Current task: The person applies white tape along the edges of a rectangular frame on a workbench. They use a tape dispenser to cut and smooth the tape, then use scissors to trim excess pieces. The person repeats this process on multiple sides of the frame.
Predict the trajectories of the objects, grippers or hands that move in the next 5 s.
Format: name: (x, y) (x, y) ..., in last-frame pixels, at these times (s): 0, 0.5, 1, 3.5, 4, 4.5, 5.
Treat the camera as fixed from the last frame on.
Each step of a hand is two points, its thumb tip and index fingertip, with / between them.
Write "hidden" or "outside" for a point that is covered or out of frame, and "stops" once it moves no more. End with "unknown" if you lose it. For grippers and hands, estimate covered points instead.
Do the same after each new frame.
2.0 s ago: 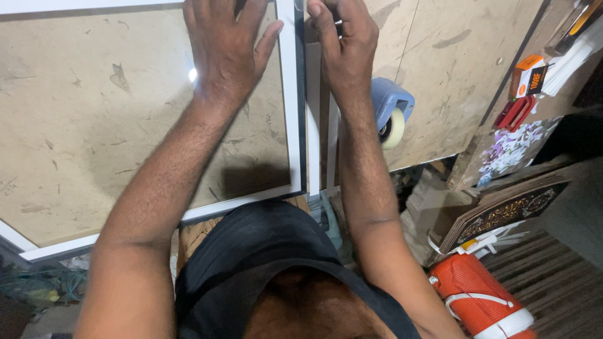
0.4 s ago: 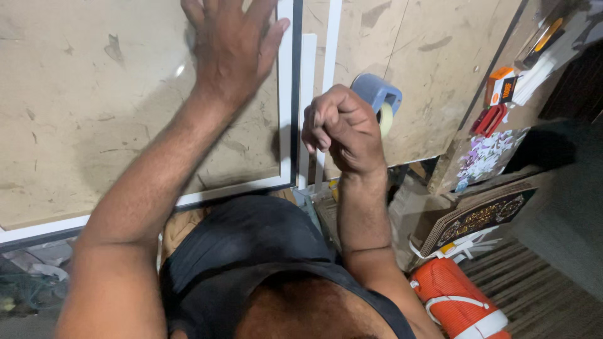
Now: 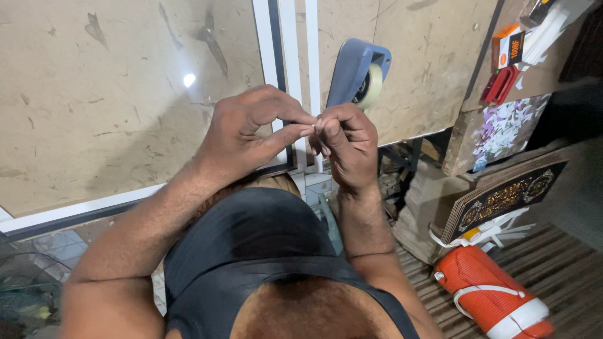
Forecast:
long white strip: (291, 66) (291, 66) (291, 66) (291, 66) (293, 74) (296, 87) (288, 124)
small piece of clear tape: (315, 123) (326, 134) (299, 35) hidden hidden hidden hidden
left hand: (309, 132)/(312, 117) (317, 139)/(312, 133) (247, 10)/outside unknown
right hand: (334, 125)/(323, 127) (332, 130)/(337, 125) (301, 26)/(303, 26) (289, 30)/outside (299, 161)/(310, 158) (310, 163)/(318, 161) (323, 174)/(319, 171)

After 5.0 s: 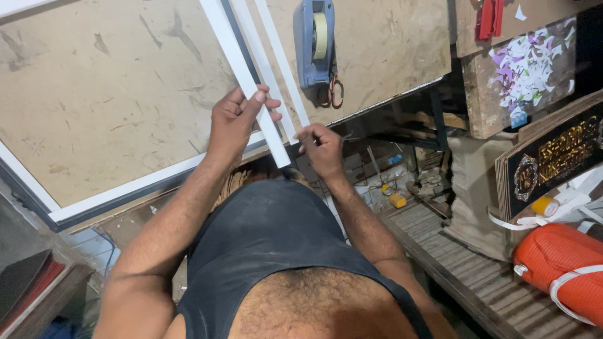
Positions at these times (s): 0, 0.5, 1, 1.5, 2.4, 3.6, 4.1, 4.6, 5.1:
long white strip: (240, 68) (162, 72) (59, 95) outside outside outside outside outside outside
left hand: (259, 95)/(266, 91) (159, 107)/(188, 109) (115, 144)/(112, 137) (26, 146)/(3, 140) (30, 178)/outside (50, 183)/(1, 150) (59, 190)/(10, 148) (60, 185)/(11, 146) (64, 184)/(18, 146)
right hand: (300, 130)/(299, 131) (324, 66)/(319, 73) (320, 84)/(322, 84) (303, 108)/(310, 110) (74, 214)/(51, 198) (75, 208)/(51, 195) (80, 206)/(58, 193) (80, 205)/(63, 192) (82, 205)/(64, 191)

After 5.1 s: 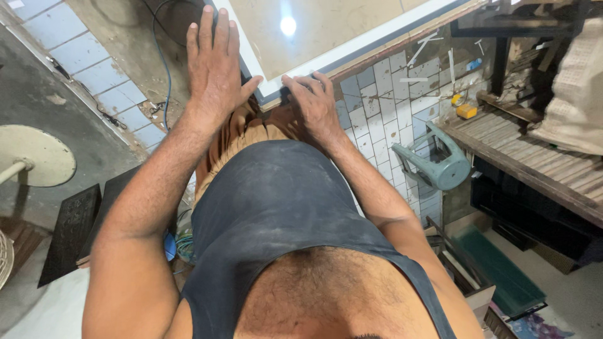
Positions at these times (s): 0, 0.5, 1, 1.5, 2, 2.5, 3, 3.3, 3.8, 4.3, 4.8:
long white strip: (229, 11) (232, 14) (232, 15) (232, 14) outside outside stops
left hand: (259, 78)/(228, 27) (261, 76)/(233, 30) (260, 75)/(231, 27) (263, 74)/(234, 23) (263, 78)/(237, 24) (292, 101)/(248, 49) (296, 115)/(258, 78) (292, 112)/(251, 72) (274, 117)/(229, 114) (254, 117)/(213, 121) (272, 64)/(234, 32)
right hand: (292, 97)/(285, 76) (284, 98)/(284, 82) (266, 89)/(275, 67) (265, 85)/(283, 72) (272, 86)/(277, 80) (341, 66)/(348, 46) outside outside outside outside outside

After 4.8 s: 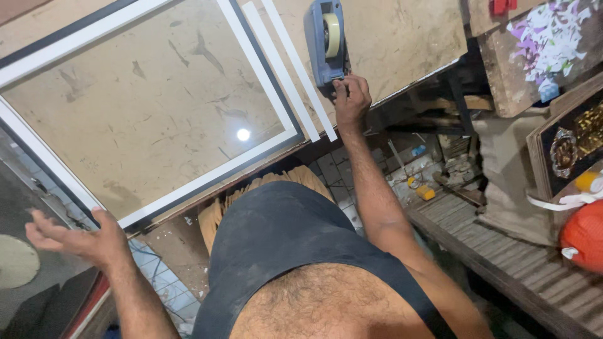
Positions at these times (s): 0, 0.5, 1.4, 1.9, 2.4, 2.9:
small piece of clear tape: (337, 83) (167, 167) outside outside outside outside
left hand: (97, 221)/(42, 216) (155, 171)/(134, 150) outside (36, 119)/outside (66, 121)/(37, 124) (67, 121)/(26, 120)
right hand: (337, 81)/(341, 82) (177, 161)/(175, 147) outside outside outside outside

